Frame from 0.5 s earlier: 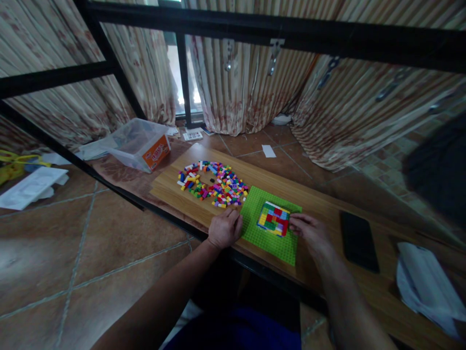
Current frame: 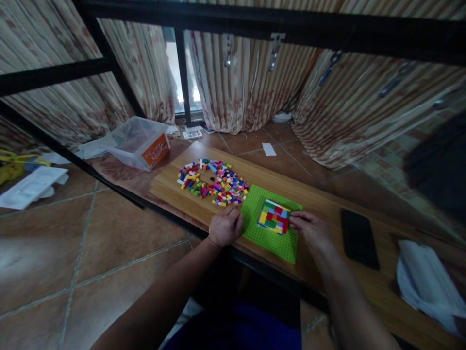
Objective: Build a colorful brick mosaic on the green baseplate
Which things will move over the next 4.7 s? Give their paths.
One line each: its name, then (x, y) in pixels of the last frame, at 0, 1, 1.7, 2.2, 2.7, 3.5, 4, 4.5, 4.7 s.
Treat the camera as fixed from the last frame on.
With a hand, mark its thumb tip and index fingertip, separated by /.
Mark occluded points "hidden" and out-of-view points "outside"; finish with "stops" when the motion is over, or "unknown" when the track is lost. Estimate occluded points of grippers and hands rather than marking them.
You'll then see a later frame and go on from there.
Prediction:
long wooden board: (319, 210) (319, 210) (319, 210) (319, 210) (319, 210) (319, 210) (304, 201) (298, 217) (310, 222)
left hand: (242, 216)/(238, 220) (240, 215)/(238, 220) (239, 216)/(237, 222) (239, 217)/(238, 224) (239, 218)/(237, 226) (278, 245)/(273, 250) (290, 239)/(279, 240) (283, 237)/(280, 238) (279, 236)/(277, 239)
right hand: (288, 218)/(290, 216) (313, 238)/(312, 238) (304, 263)/(307, 251) unknown

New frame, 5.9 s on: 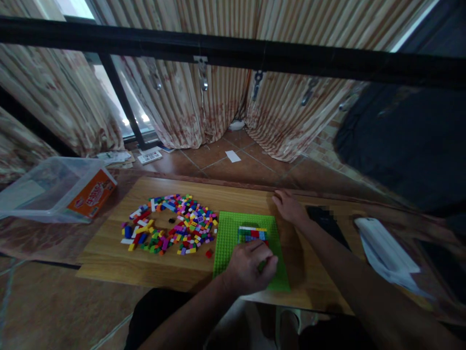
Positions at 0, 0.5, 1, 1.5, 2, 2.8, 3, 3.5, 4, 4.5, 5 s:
long wooden board: (293, 251) (307, 237) stops
small lavender brick: hidden hidden hidden hidden hidden hidden hidden (217, 216) (259, 229) (277, 215) (263, 225)
left hand: (273, 257)/(270, 265) (239, 218)/(240, 218) (224, 211)/(225, 212) (203, 231)/(210, 229) unknown
right hand: (275, 196)/(274, 193) (254, 259)/(252, 230) (265, 248)/(262, 222) (262, 240)/(260, 216) (265, 237)/(262, 217) (279, 224)/(275, 215) (277, 225)/(274, 218) (284, 218)/(279, 215) (260, 238)/(257, 228) (277, 222)/(272, 215) (265, 228)/(261, 218)

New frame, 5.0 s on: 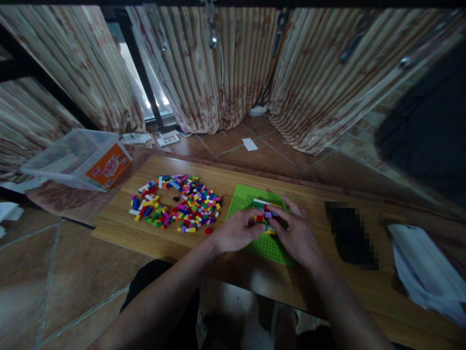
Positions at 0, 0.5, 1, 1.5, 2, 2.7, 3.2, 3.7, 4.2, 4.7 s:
left hand: (267, 228)/(273, 221) (266, 228)/(271, 221) (264, 225)/(266, 218) (261, 224)/(265, 217) stops

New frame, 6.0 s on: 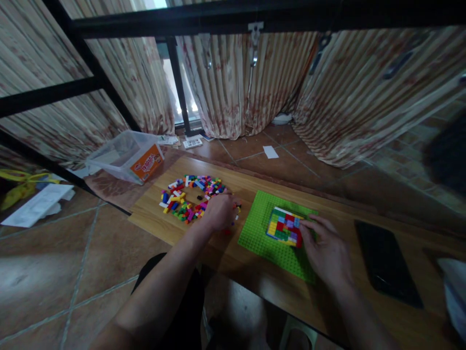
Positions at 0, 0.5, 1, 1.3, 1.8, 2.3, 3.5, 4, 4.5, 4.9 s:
small yellow brick: hidden hidden hidden hidden hidden hidden (285, 225) (285, 223) (287, 220) (303, 217)
right hand: (302, 226)/(298, 224) (310, 222)/(305, 221) (314, 220)/(307, 219) (313, 220)/(307, 219) (311, 220)/(305, 219) (310, 221)/(303, 220) (281, 228)/(278, 223) (283, 229)/(288, 210) (288, 227)/(285, 222) (307, 220)/(304, 217)

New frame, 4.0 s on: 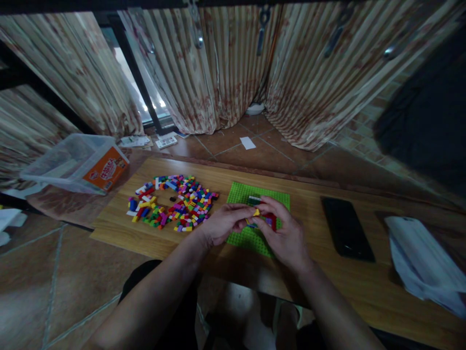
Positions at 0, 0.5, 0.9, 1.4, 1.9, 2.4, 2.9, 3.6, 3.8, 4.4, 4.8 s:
small yellow brick: (256, 212) (257, 209) (274, 203) (262, 209) (261, 209) (260, 209) hidden hidden hidden hidden hidden
left hand: (258, 211)/(255, 219) (259, 209)/(254, 221) (249, 203)/(251, 209) (252, 207)/(249, 213) (252, 208)/(250, 215) (251, 208)/(250, 214) (251, 208)/(249, 215) (208, 198)/(213, 196) (217, 200)/(218, 196) (216, 203)/(223, 198) (215, 203)/(218, 207)
right hand: (255, 218)/(258, 199) (259, 216)/(255, 211) (277, 206)/(275, 203) (263, 211)/(260, 210) (262, 211)/(260, 210) (265, 210)/(261, 208) (269, 214)/(258, 211) (268, 212)/(260, 210) (268, 212)/(261, 210) (272, 211)/(264, 209) (280, 208)/(271, 205)

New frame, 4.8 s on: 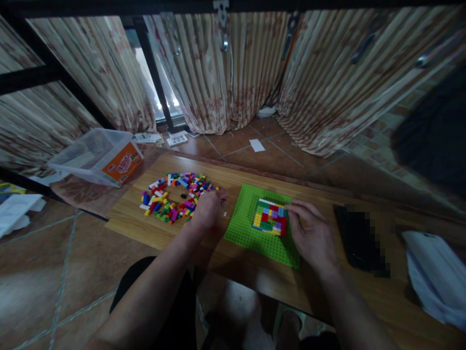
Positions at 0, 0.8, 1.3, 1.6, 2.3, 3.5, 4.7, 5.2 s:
small magenta brick: hidden (263, 213) (263, 218) (268, 218) (254, 227) hidden hidden hidden
left hand: (225, 203)/(227, 206) (266, 220)/(265, 205) (270, 226)/(272, 211) (244, 206)/(248, 202) (224, 207)/(224, 204) (229, 198)/(229, 198) (253, 214)/(253, 213) (257, 218)/(256, 213)
right hand: (291, 212)/(282, 209) (267, 224)/(262, 215) (267, 225)/(263, 221) (271, 223)/(268, 220) (256, 230)/(253, 227) (239, 232)/(238, 235) (251, 223)/(249, 216) (256, 224)/(253, 218)

